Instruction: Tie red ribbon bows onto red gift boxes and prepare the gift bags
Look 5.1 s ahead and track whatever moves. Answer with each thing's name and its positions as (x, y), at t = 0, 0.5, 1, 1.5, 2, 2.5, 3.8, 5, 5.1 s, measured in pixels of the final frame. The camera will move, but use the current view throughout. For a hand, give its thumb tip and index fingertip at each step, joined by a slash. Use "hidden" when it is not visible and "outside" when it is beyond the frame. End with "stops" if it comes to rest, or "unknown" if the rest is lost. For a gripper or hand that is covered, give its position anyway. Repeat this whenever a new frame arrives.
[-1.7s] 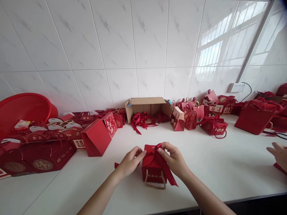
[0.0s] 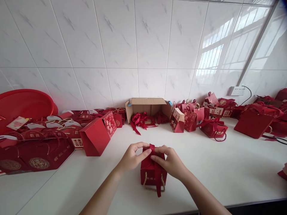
red gift box with gold rope handles: (153, 168) (154, 169) (153, 168) (154, 169) (154, 169) (155, 179) stops
wide red satin ribbon: (153, 152) (154, 151) (154, 152) (153, 151) (154, 153) (155, 160) (153, 163) stops
left hand: (153, 150)/(154, 150) (152, 148)/(150, 152) (151, 147)/(152, 151) (152, 152)/(151, 149) (149, 154)/(149, 155) (151, 159)/(154, 161) (144, 157)/(149, 163) (152, 168)/(151, 158) (152, 169)/(151, 156)
right hand: (152, 155)/(151, 160) (156, 152)/(155, 149) (158, 151)/(151, 149) (156, 150)/(153, 154) (155, 151)/(153, 157) (162, 158)/(158, 152) (164, 159)/(153, 155) (166, 163)/(156, 162) (167, 163)/(155, 163)

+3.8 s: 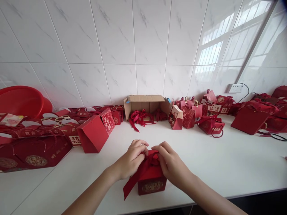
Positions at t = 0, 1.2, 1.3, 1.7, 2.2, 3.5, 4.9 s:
left hand: (142, 153)/(147, 159) (150, 164)/(149, 154) (150, 164)/(149, 153) (151, 166)/(149, 152) (155, 171)/(149, 152) (156, 159)/(150, 160) (156, 158)/(148, 164)
right hand: (162, 155)/(151, 151) (163, 158)/(154, 157) (164, 159)/(153, 158) (163, 162)/(147, 160) (166, 157)/(158, 156) (166, 156)/(162, 151) (168, 152)/(166, 156)

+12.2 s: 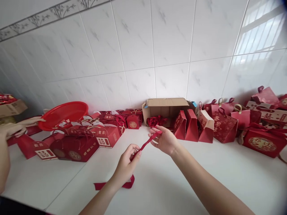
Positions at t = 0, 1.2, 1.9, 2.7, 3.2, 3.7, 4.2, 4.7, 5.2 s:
long red satin ribbon: (138, 152) (186, 150) (169, 161) (173, 166) (171, 165) (170, 167) (162, 153) (178, 148) (160, 160)
red gift box with rounded flaps: (106, 136) (113, 141) (142, 158) (143, 157) (146, 159) (148, 162) (147, 161) (150, 160) (152, 162)
left hand: (141, 151)/(140, 152) (111, 142)/(109, 136) (136, 153)/(139, 146) (136, 151)/(140, 144) (138, 152)/(142, 144) (146, 146)/(145, 150) (139, 135)/(142, 130) (138, 145)/(138, 142) (137, 145)/(138, 140)
right hand: (156, 127)/(154, 129) (174, 124)/(175, 130) (150, 141)/(157, 150) (157, 146)/(162, 152) (152, 147)/(159, 154) (150, 149)/(157, 155) (152, 134)/(152, 140) (200, 114)/(197, 121) (149, 144)/(152, 148)

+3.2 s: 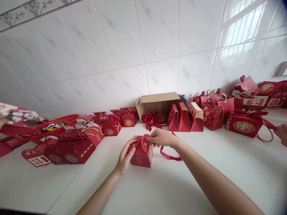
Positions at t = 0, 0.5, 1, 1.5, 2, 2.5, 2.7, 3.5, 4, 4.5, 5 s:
long red satin ribbon: (165, 155) (165, 157) (155, 144) (166, 136) (154, 151) (155, 152) (156, 156) (157, 143) (161, 146) (161, 144) (161, 140)
red gift box with rounded flaps: (142, 152) (144, 155) (140, 152) (145, 153) (148, 155) (148, 155) stops
left hand: (134, 147)/(137, 140) (141, 140)/(140, 145) (132, 129)/(134, 125) (133, 141)/(133, 137) (133, 140)/(133, 136) (133, 141)/(134, 137) (135, 142)/(134, 136) (139, 142)/(141, 141) (134, 146)/(133, 147) (136, 149)/(130, 148) (134, 140)/(135, 136)
right hand: (147, 140)/(154, 146) (145, 143)/(152, 147) (144, 127)/(144, 133) (183, 104)/(180, 110) (143, 138)/(146, 142) (146, 139)/(149, 143) (143, 141)/(148, 146) (161, 144)/(161, 140) (173, 148)/(176, 149) (165, 153)/(163, 149) (171, 137)/(175, 137)

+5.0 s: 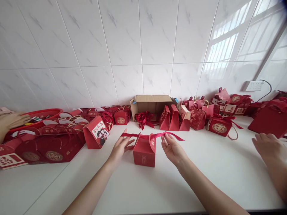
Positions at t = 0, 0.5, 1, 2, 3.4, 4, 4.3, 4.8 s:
long red satin ribbon: (155, 136) (154, 136) (154, 135) (157, 131) (144, 126) (151, 125) (152, 148) (151, 148)
red gift box with rounded flaps: (145, 151) (144, 151) (145, 152) (146, 155) (151, 163) (153, 162) (154, 159) (153, 159)
left hand: (130, 136)/(131, 133) (118, 131)/(121, 127) (124, 116)/(128, 117) (136, 101)/(140, 101) (147, 114)/(143, 112) (132, 118)/(134, 112) (111, 153)/(113, 151) (147, 147)/(142, 144)
right hand: (165, 134)/(168, 134) (174, 127)/(175, 128) (177, 117)/(181, 121) (165, 102)/(165, 105) (159, 122)/(148, 124) (175, 122)/(169, 122) (192, 145)/(192, 150) (156, 148)/(162, 147)

